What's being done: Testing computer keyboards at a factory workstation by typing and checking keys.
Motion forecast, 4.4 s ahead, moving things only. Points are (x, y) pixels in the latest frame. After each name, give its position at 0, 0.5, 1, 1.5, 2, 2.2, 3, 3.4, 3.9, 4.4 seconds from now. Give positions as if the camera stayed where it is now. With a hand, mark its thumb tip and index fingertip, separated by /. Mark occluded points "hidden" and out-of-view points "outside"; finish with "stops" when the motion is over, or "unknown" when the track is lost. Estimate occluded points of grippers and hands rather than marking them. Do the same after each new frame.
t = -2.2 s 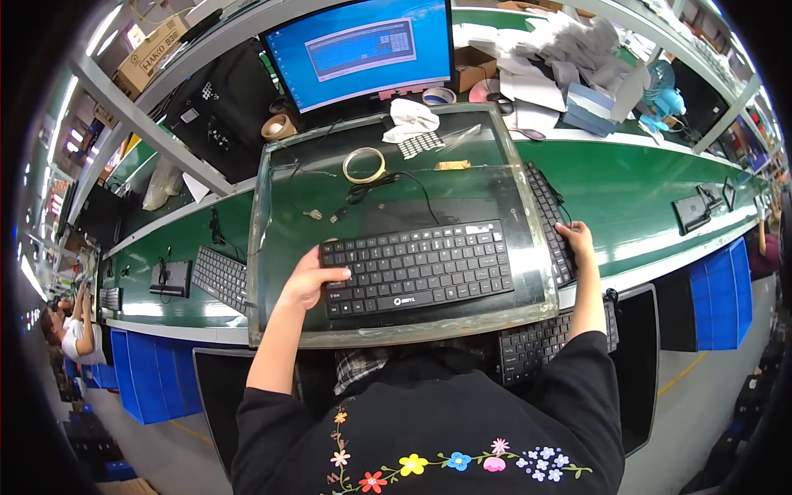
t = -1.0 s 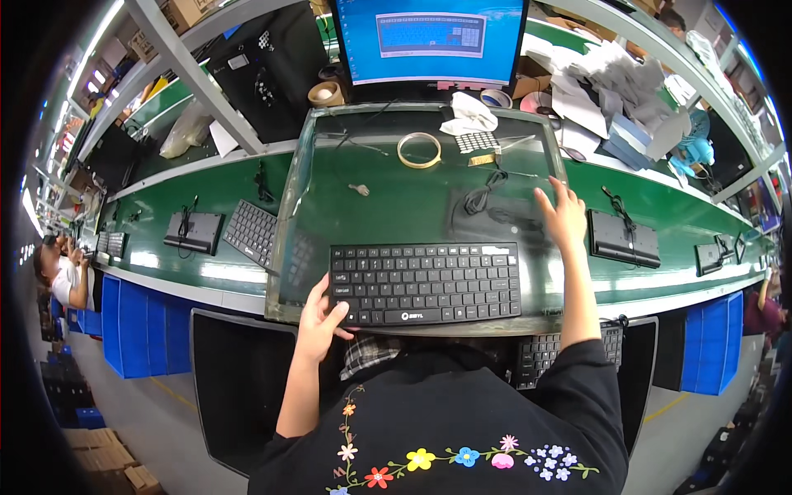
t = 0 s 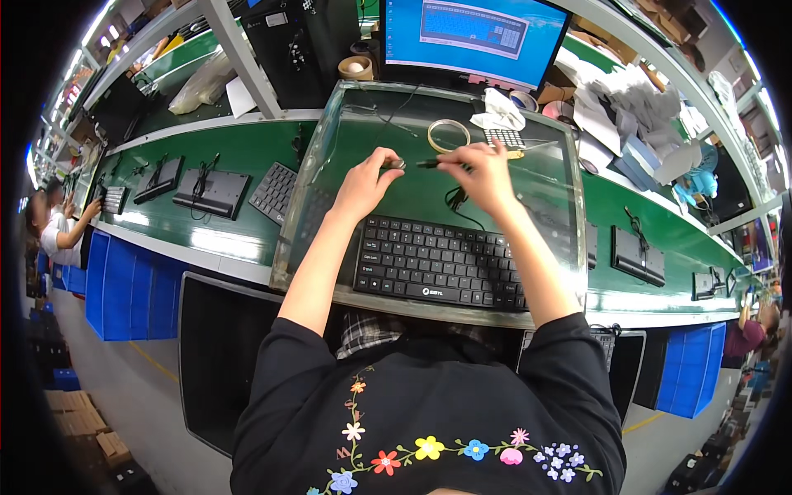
black compact keyboard: (439, 264) (439, 264) (439, 264) (439, 264) (467, 265) stops
USB extension cable socket: (396, 163) (408, 166) (414, 167) (421, 164) (395, 153) stops
left hand: (398, 175)/(396, 158) (410, 172)/(408, 158) (419, 175)/(414, 163) (420, 173)/(417, 161) (399, 262)/(383, 228) (392, 299)/(375, 224) (391, 266)/(372, 205) (390, 285)/(378, 244) (390, 290)/(378, 249) (384, 294)/(374, 254)
right hand: (444, 167)/(447, 162) (436, 172)/(443, 172) (438, 164)/(442, 165) (444, 172)/(451, 163) (538, 291)/(551, 279) (537, 267)/(549, 256) (527, 257)/(540, 244) (539, 269)/(551, 255) (528, 262)/(541, 241) (533, 264)/(544, 251)

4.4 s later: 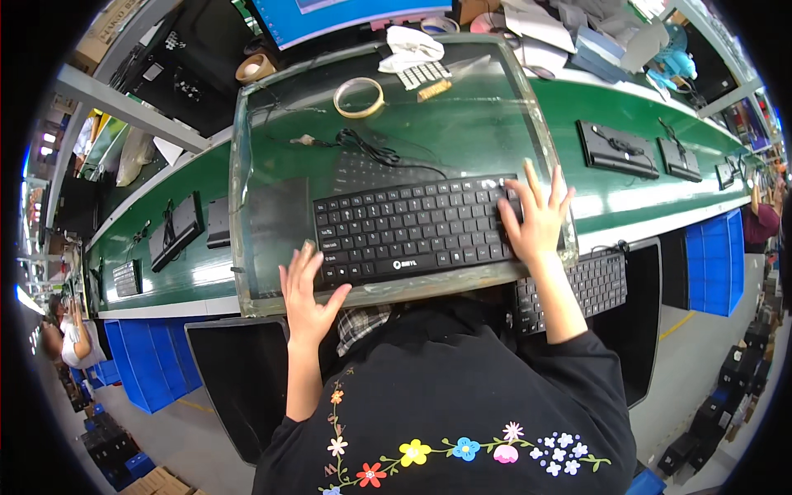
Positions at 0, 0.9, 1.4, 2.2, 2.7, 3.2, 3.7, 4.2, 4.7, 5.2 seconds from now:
black compact keyboard: (417, 229) (417, 229) (417, 229) (417, 229) (417, 229) (417, 229) (417, 229) (423, 233) (584, 180) (613, 165)
black compact keyboard: (386, 171) (386, 171) (386, 171) (386, 171) (386, 171) (386, 171) (555, 169) (571, 178) (690, 216) (432, 248)
USB extension cable socket: (304, 140) (304, 140) (304, 140) (304, 140) (304, 140) (315, 136) (326, 133) (300, 165) stops
left hand: (346, 288)/(317, 254) (375, 278)/(365, 229) (428, 286)/(426, 237) (338, 284)/(316, 241) (390, 283)/(409, 276) (325, 153)/(323, 129) (334, 144)/(331, 134) (343, 233)/(329, 197) (545, 182)/(588, 169) (330, 271)/(332, 243)
right hand: (501, 203)/(510, 185) (373, 241)/(360, 202) (499, 199)/(505, 169) (425, 252)/(415, 219) (405, 227)/(387, 189) (542, 204)/(547, 174) (586, 205)/(596, 187) (615, 195)/(609, 195) (708, 300)/(704, 278) (550, 204)/(558, 179)

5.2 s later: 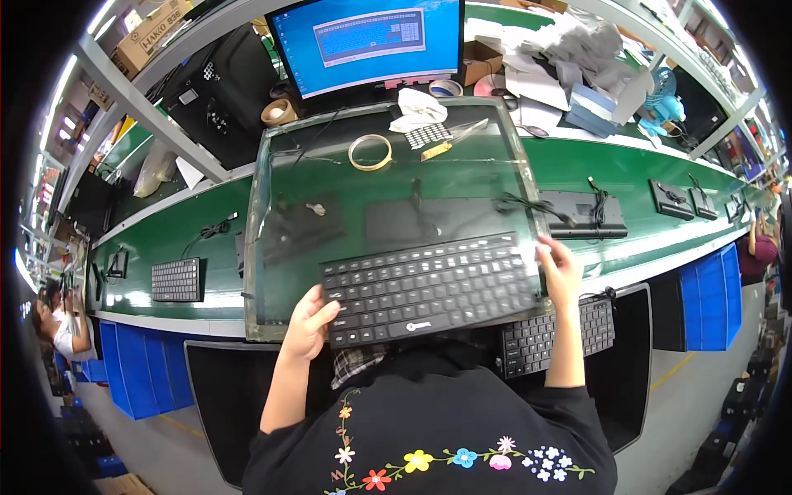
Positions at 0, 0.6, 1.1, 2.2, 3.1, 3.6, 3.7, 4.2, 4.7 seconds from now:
black compact keyboard: (427, 290) (413, 280) (413, 280) (420, 274) stops
USB extension cable socket: (317, 209) (317, 209) (343, 201) (312, 193) stops
left hand: (338, 303)/(340, 280) (318, 228)/(317, 206) (353, 208)/(347, 194) (359, 323)/(329, 266) (350, 324)/(333, 297) (436, 277)/(437, 258) (487, 301)/(493, 267) (328, 280)/(343, 259) (341, 329)/(334, 296)
right hand: (534, 253)/(543, 231) (486, 174)/(479, 186) (365, 191)/(364, 176) (505, 251)/(513, 233) (481, 290)/(492, 265) (415, 268)/(404, 245) (482, 245)/(479, 221) (387, 279)/(378, 249) (360, 286)/(328, 279)

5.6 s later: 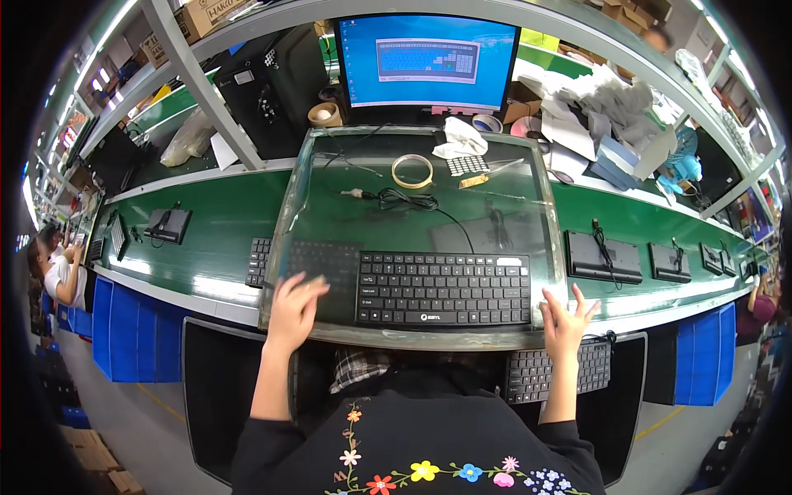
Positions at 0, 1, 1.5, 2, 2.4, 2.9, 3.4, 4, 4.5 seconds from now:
black compact keyboard: (443, 290) (458, 294) (492, 296) (614, 254) (475, 232) stops
black compact keyboard: (303, 265) (303, 265) (339, 271) (169, 299) (197, 308) (430, 294) stops
left hand: (316, 299)/(327, 290) (273, 209)/(265, 191) (282, 263)/(279, 252) (170, 357)/(172, 349) (226, 358)/(226, 349) (348, 295)/(343, 272) (352, 211)/(362, 194) (329, 220)/(326, 201) (338, 212)/(345, 190)
right hand: (531, 304)/(532, 288) (561, 308)/(566, 291) (598, 290)/(604, 281) (662, 302)/(661, 298) (552, 237)/(546, 235) (507, 306)/(516, 278) (407, 227)/(409, 216) (390, 231)/(379, 214) (397, 227)/(394, 213)

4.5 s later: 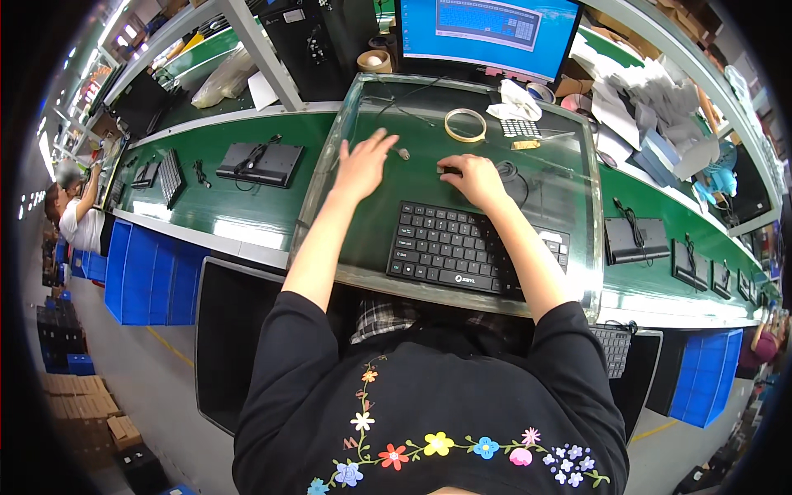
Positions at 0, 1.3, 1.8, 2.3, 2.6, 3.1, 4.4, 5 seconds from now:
left hand: (383, 157)/(392, 136) (396, 216)/(379, 186) (410, 284)/(392, 224) (400, 246)/(386, 200) (398, 284)/(392, 254) (508, 256)/(517, 244) (510, 312)/(535, 280) (376, 219)/(378, 197)
right hand: (443, 179)/(442, 165) (536, 257)/(563, 223) (553, 256)/(566, 244) (547, 281)/(563, 264) (530, 279)/(548, 256) (479, 241)/(473, 223) (545, 263)/(549, 240) (558, 274)/(571, 252)

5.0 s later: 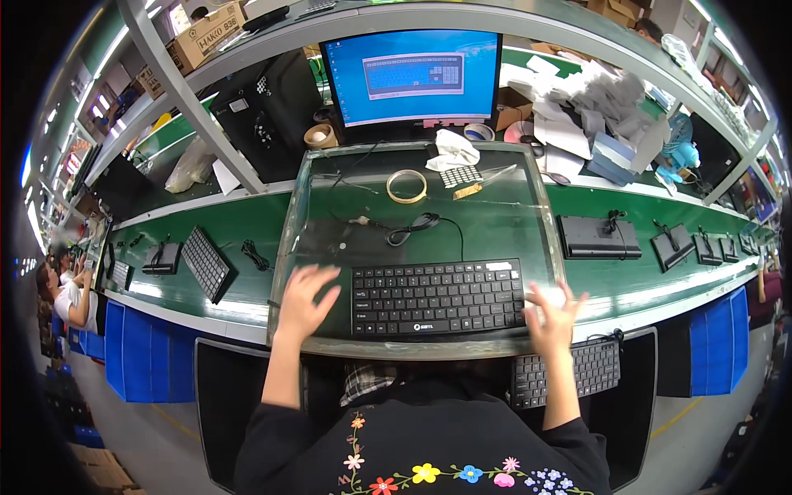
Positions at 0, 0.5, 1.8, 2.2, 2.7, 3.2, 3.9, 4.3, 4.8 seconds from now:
black compact keyboard: (437, 298) (438, 297) (595, 257) stops
black compact keyboard: (575, 372) (575, 372) (575, 372) (573, 374) (508, 305) (428, 307) (428, 307) (428, 307) (433, 312)
USB extension cable socket: (361, 220) (371, 218) (349, 225) (349, 225) (349, 225) (349, 225) (383, 232) (384, 233) (360, 217)
left hand: (337, 292)/(336, 271) (372, 226)/(370, 217) (493, 398)/(492, 367) (527, 383)/(528, 365) (395, 291)/(406, 272) (330, 286)/(328, 271) (387, 244)/(384, 225) (391, 243)/(389, 228) (360, 304)/(349, 286)
right hand: (521, 308)/(529, 285) (520, 276)/(527, 252) (614, 326)/(642, 306) (619, 364)/(622, 363) (621, 310)/(615, 302) (544, 258)/(543, 242) (410, 222)/(407, 211) (396, 233)/(404, 222) (506, 313)/(522, 293)

